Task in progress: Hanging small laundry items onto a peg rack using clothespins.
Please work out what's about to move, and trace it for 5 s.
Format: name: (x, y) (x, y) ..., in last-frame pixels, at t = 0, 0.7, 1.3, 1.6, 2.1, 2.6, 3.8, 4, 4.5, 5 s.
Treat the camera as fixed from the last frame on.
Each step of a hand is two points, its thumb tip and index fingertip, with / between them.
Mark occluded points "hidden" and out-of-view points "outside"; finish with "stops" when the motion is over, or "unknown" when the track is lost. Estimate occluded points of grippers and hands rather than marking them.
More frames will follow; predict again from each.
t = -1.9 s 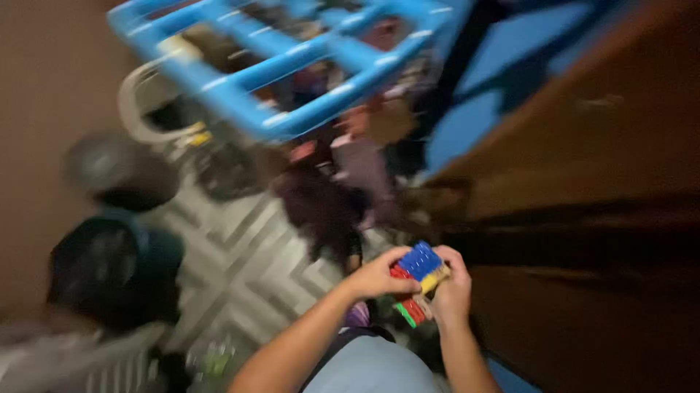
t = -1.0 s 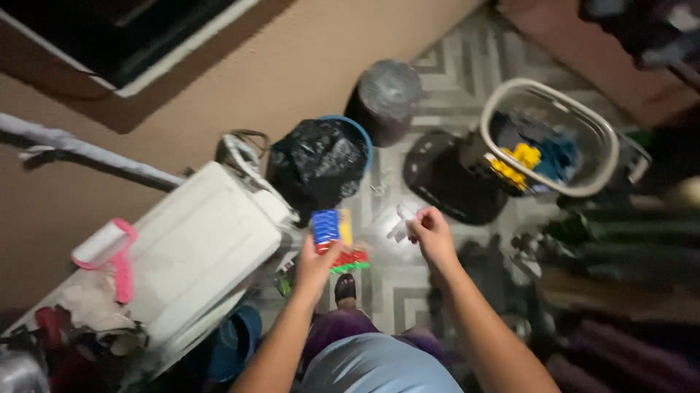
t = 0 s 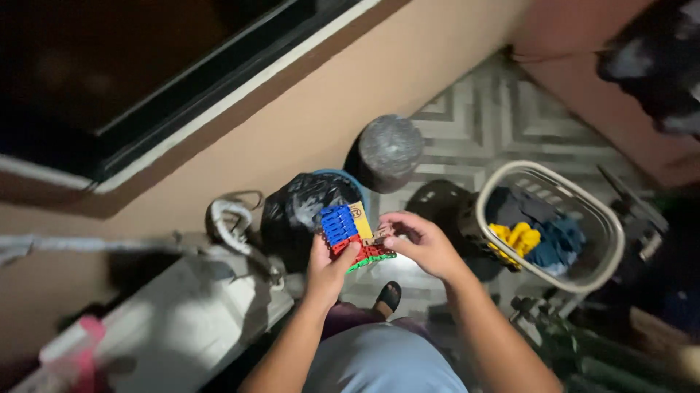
pack of colorful clothespins: (351, 234) (379, 226) (345, 211) (350, 278) stops
beige clothespin: (383, 231) (439, 225) (453, 225) (459, 233) (473, 254) (463, 262) (461, 267) (454, 265) stops
left hand: (356, 243)/(344, 221) (377, 236)/(364, 214) (335, 221)/(310, 194) (414, 228)/(407, 210) (450, 258)/(457, 244) (432, 265)/(444, 257) (466, 275)/(460, 256) (459, 271)/(457, 253) (458, 267)/(451, 253) (449, 265)/(449, 254)
right hand: (388, 242)/(382, 222) (456, 233)/(451, 222) (469, 242)/(465, 210) (473, 251)/(469, 218) (482, 273)/(484, 238) (466, 274)/(474, 241) (467, 283)/(468, 256) (461, 284)/(464, 265) (464, 283)/(467, 272) (473, 277)/(470, 266)

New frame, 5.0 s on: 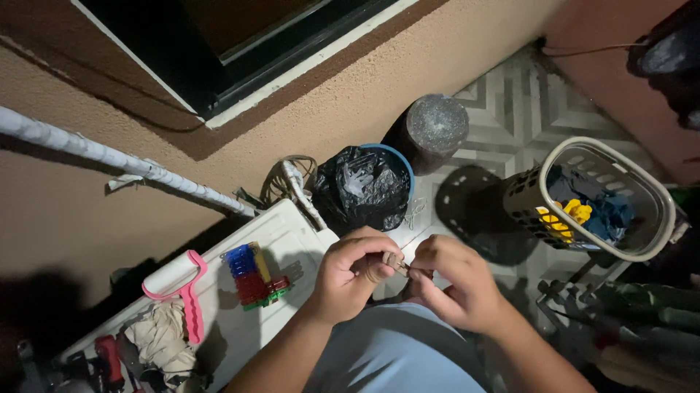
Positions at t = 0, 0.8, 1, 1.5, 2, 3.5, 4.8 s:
beige clothespin: (398, 263) (383, 250) (391, 243) (385, 228) (359, 210) hidden hidden
teal garment: (610, 216) (610, 216) (610, 216) (610, 216) (610, 216) (610, 216) (552, 140)
left hand: (393, 266)/(397, 254) (364, 250)/(367, 234) (381, 245)/(380, 232) (377, 236)/(379, 216) (349, 216)/(349, 195) (410, 148)/(424, 140) (512, 108)/(521, 108)
right hand: (419, 279)/(416, 268) (399, 277)/(408, 245) (384, 265)/(407, 232) (393, 244)/(404, 225) (370, 228)/(375, 201) (469, 188)/(475, 182) (478, 170)/(489, 189)

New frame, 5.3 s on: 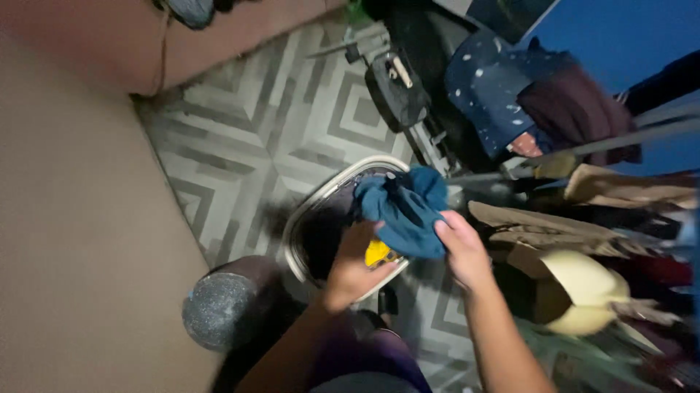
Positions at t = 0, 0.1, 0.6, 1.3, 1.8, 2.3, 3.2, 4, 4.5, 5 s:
teal garment: (407, 210) (437, 235) outside outside outside outside outside outside outside outside
left hand: (392, 259)/(379, 223) (414, 271)/(402, 222) (511, 298)/(553, 284) outside/(532, 383) outside/(460, 363) outside outside/(477, 366) outside outside outside
right hand: (440, 224)/(429, 218) (473, 237)/(458, 230) outside outside/(504, 340) (461, 383)/(460, 356) outside/(573, 366) outside outside outside outside

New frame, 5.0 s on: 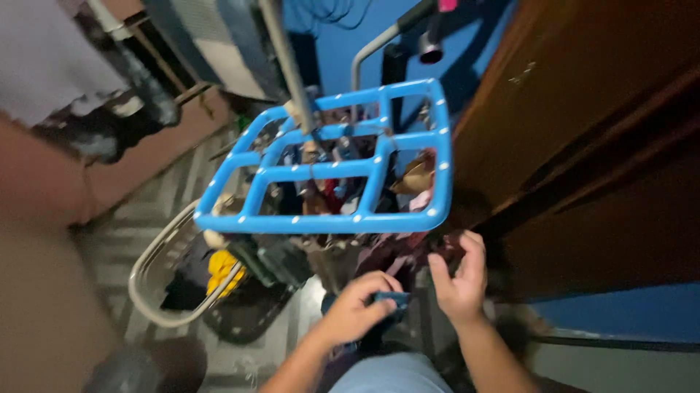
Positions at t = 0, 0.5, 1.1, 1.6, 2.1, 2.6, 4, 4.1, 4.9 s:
teal garment: (385, 308) (482, 227) (518, 150) (500, 151) (515, 150) (521, 128) hidden hidden hidden
blue plastic peg rack: (331, 162) (331, 162) (366, 162) (360, 159) (362, 157) (404, 148) stops
left hand: (391, 307)/(390, 302) (482, 247)/(476, 235) (509, 162)/(503, 165) (469, 140)/(461, 132) (478, 124)/(472, 125) (533, 207)/(521, 189) (416, 238)/(415, 222) (418, 239)/(413, 221) (421, 242)/(419, 229)
right hand: (434, 256)/(456, 235) (460, 149)/(456, 129) (467, 113)/(463, 78) (478, 100)/(470, 96) (487, 109)/(479, 105) (541, 185)/(541, 188) (432, 233)/(425, 227) (433, 232)/(425, 230) (427, 236)/(422, 232)

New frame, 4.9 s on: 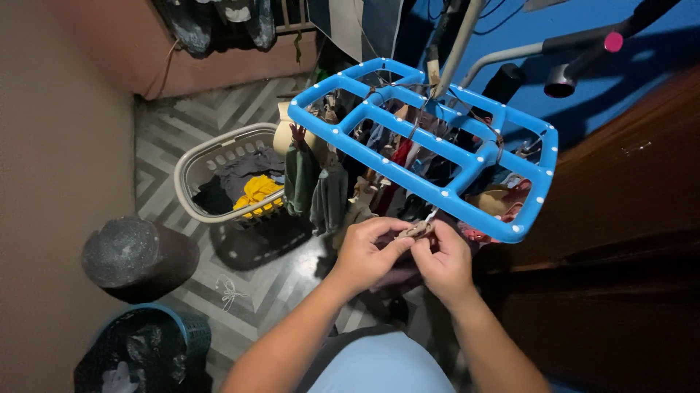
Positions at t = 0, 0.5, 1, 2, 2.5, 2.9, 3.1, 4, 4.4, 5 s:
left hand: (409, 242)/(412, 228) (406, 239)/(411, 227) (400, 237)/(411, 222) (404, 243)/(408, 226) (407, 241)/(410, 224) (409, 231)/(415, 216) (411, 227)/(415, 213) (401, 240)/(401, 230) (412, 233)/(418, 226) (419, 239)/(422, 226)
right hand: (416, 239)/(412, 232) (417, 234)/(415, 231) (418, 238)/(414, 237) (437, 233)/(447, 220) (428, 237)/(422, 225) (426, 229)/(425, 216) (419, 229)/(423, 216) (432, 241)/(433, 232) (435, 240)/(435, 231) (432, 240)/(433, 223)

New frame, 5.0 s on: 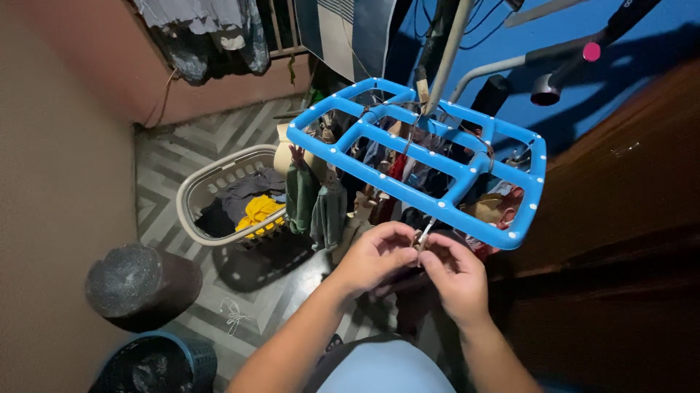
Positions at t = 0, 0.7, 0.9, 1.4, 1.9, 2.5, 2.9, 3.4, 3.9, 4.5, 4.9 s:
beige clothespin: (419, 243) (420, 239) (420, 241) (420, 243) (415, 240) (416, 243) (410, 239) (405, 231) (404, 235) (408, 234) (410, 235)
left hand: (412, 254)/(415, 241) (410, 246)/(420, 227) (408, 245)/(418, 228) (406, 243)/(420, 228) (406, 245)/(414, 228) (406, 245)/(418, 226) (405, 245)/(413, 222) (402, 241)/(404, 220) (400, 242)/(402, 219) (406, 243)/(405, 218) (405, 245)/(406, 217)
right hand: (426, 255)/(426, 238) (423, 259)/(424, 234) (420, 256)/(421, 235) (420, 259)/(422, 238) (419, 255)/(420, 239) (419, 257)/(424, 245) (428, 259)/(426, 248) (421, 237)/(417, 235) (417, 240)/(416, 247) (423, 241)/(421, 242) (425, 241)/(423, 242)

